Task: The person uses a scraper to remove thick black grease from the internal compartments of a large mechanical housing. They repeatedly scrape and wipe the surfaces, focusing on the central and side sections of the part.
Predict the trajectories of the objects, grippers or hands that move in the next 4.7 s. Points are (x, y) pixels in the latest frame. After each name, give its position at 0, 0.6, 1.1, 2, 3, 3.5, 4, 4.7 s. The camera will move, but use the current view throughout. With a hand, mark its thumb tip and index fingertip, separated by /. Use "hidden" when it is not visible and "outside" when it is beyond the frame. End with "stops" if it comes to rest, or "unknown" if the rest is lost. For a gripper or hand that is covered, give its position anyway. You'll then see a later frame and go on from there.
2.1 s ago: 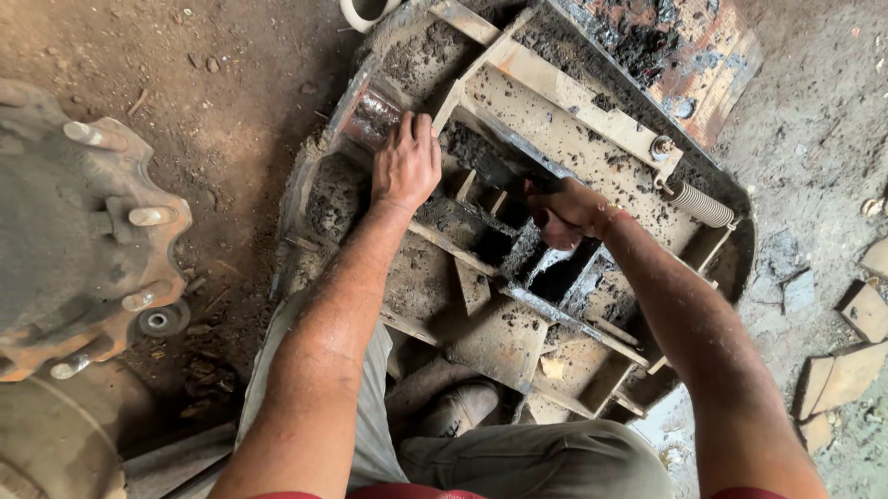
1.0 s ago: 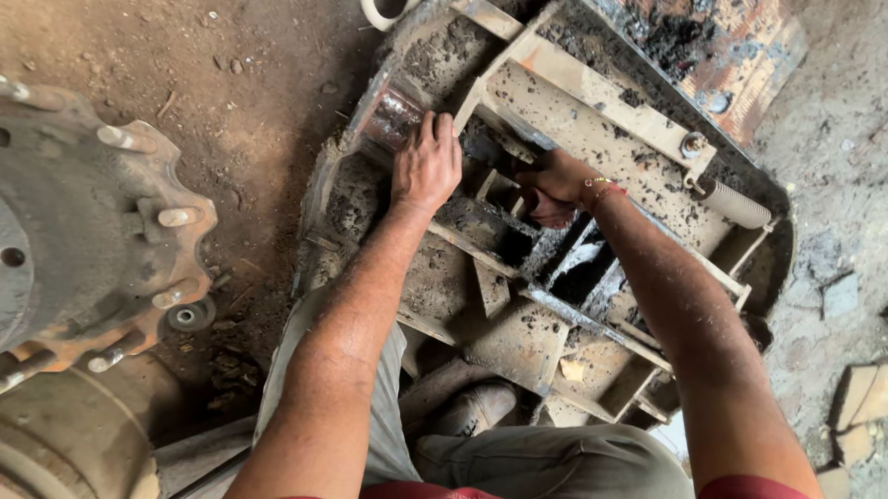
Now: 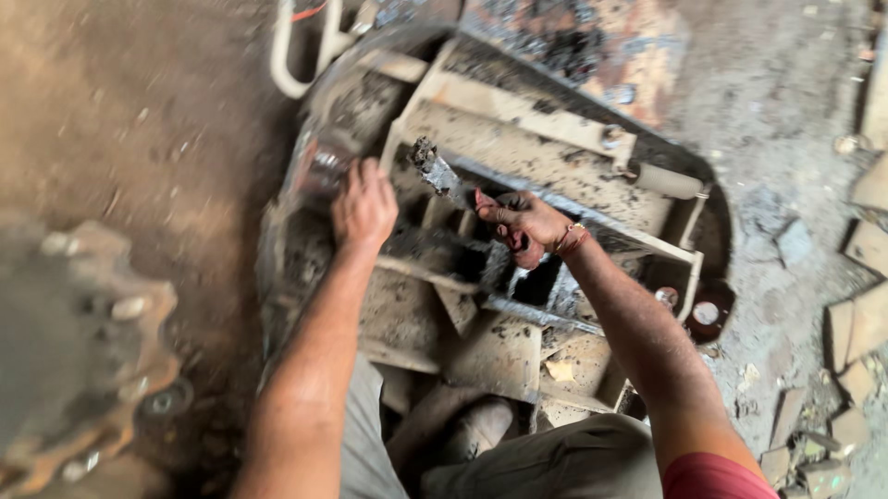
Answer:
metal scraper with red rag around its handle: (469, 195) (595, 86) (582, 96) (502, 212) (527, 239) (513, 277) (504, 272) (496, 268)
right hand: (488, 214)/(492, 222) (577, 120)/(591, 115) (577, 103)/(583, 112) (509, 220)/(514, 236) (554, 260)/(568, 272) (524, 280)/(537, 302) (525, 282)/(526, 297) (521, 280)/(527, 287)

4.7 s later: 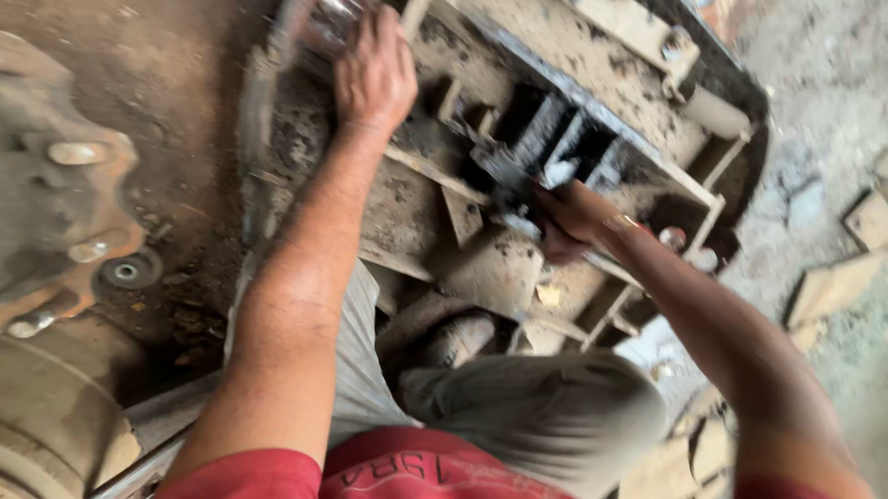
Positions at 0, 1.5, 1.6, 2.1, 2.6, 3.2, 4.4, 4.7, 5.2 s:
metal scraper with red rag around its handle: (524, 186) (512, 139) (521, 92) (540, 117) (481, 85) (515, 82) (484, 108) (469, 100) (460, 97)
left hand: (399, 39)/(390, 31) (388, 24)/(386, 13) (388, 25)/(386, 17) (388, 31)/(385, 18) (386, 34)/(381, 20) (388, 33)/(382, 14) (390, 33)/(384, 15) stops
right hand: (550, 203)/(553, 212) (526, 155)/(528, 167) (525, 132)/(531, 140) (560, 142)/(571, 155) (531, 99)/(542, 117) (531, 102)/(539, 117) (504, 124)/(498, 117) (483, 109)/(480, 116) (502, 106)/(513, 105)

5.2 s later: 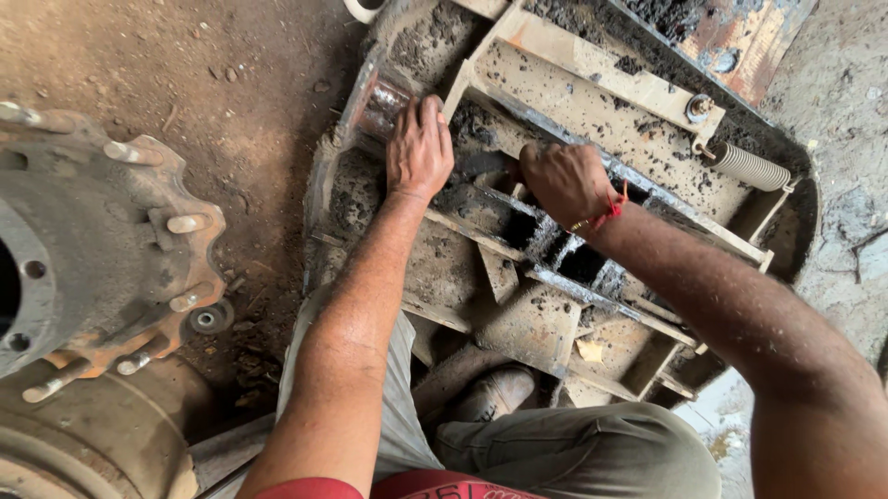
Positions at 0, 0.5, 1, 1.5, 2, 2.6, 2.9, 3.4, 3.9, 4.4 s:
metal scraper with red rag around its handle: (499, 164) (505, 181) (522, 166) (543, 157) (495, 126) (508, 146) (507, 146) (519, 157) (739, 34) (677, 54)
right hand: (538, 169)/(548, 168) (514, 174)/(499, 190) (540, 175)/(536, 185) (556, 167)/(569, 175) (513, 144)/(528, 153) (521, 173)/(525, 158) (521, 176)/(521, 155) (537, 189)/(537, 165) (688, 81)/(720, 62) (657, 95)/(673, 85)

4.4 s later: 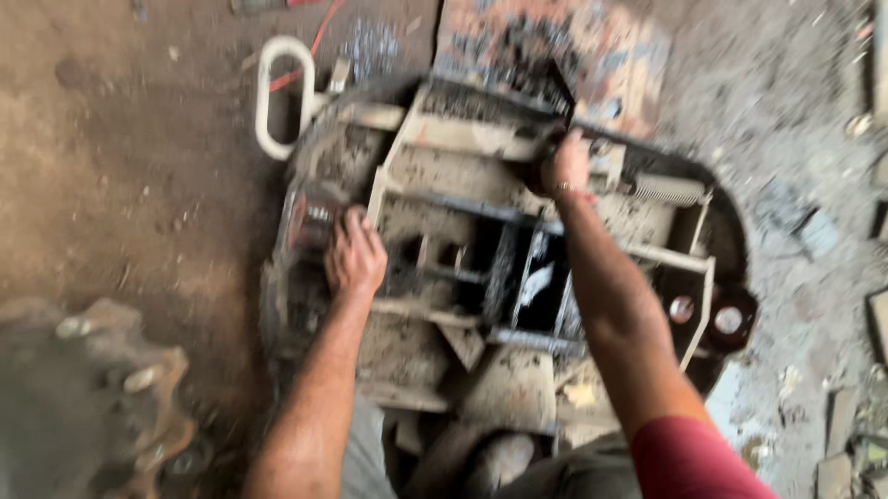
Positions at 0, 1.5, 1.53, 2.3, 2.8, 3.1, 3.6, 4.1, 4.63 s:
metal scraper with red rag around its handle: (566, 111) (695, 390) (689, 392) (707, 348) (681, 303) (672, 309) (690, 318) (666, 321) (635, 334)
left hand: (369, 223)/(363, 213) (379, 193)/(366, 182) (378, 190)/(366, 180) (371, 190)/(355, 172) (373, 194)/(353, 178) (373, 197)/(351, 178) (376, 197)/(355, 177) (376, 198)/(362, 184) (370, 194)/(355, 181)
right hand: (562, 146)/(572, 135) (696, 428)/(702, 421) (694, 431)/(700, 424) (708, 376)/(714, 371) (680, 315)/(688, 313) (674, 325)/(680, 311) (691, 328)/(692, 324) (666, 338)/(667, 323) (643, 373)/(639, 357)

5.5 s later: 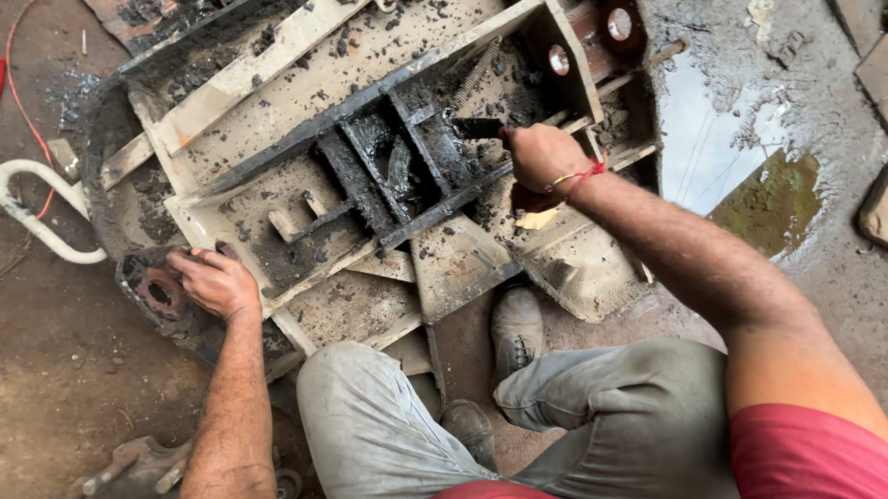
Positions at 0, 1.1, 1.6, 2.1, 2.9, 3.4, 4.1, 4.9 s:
metal scraper with red rag around its handle: (493, 130) (540, 180) (525, 179) (516, 188) (508, 175) (517, 179) (524, 180) (549, 154)
left hand: (197, 248)/(172, 248) (206, 254)/(181, 254) (207, 257)/(177, 259) (214, 257)/(181, 258) (232, 264)/(202, 264) (244, 271)/(216, 268) (254, 267)/(227, 264) (249, 266)/(226, 264)
right hand: (524, 155)/(526, 157) (554, 208)/(549, 182) (541, 203)/(535, 175) (556, 181)/(514, 175) (545, 179)/(515, 168) (521, 194)/(556, 195) (559, 202)/(554, 175) (575, 196)/(570, 166)

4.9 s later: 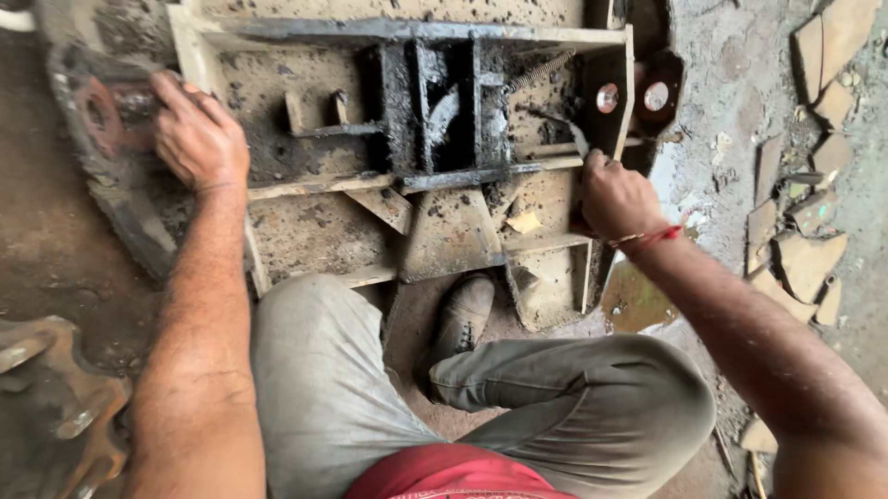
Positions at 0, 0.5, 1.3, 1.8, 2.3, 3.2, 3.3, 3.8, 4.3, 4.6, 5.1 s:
metal scraper with red rag around its handle: (580, 141) (589, 137) (557, 174) (604, 102) (575, 165) (479, 156) (477, 159) (486, 157) (467, 184) (481, 154) (469, 185)
left hand: (186, 93)/(149, 74) (192, 100)/(148, 75) (189, 101)/(143, 77) (194, 102)/(152, 79) (199, 87)/(170, 66) (194, 89)/(164, 68) (192, 89)/(166, 70) (190, 89)/(155, 65) (193, 88)/(157, 63) (185, 85)/(152, 63) (198, 93)/(168, 73)
right hand: (585, 190)/(590, 162) (593, 195)/(601, 168) (575, 198)/(588, 193) (615, 169)/(629, 152) (594, 174)/(601, 178) (514, 171)/(517, 151) (516, 175)/(514, 155) (516, 206)/(536, 192) (509, 192)/(495, 171) (521, 185)/(529, 172) (504, 193)/(500, 166)

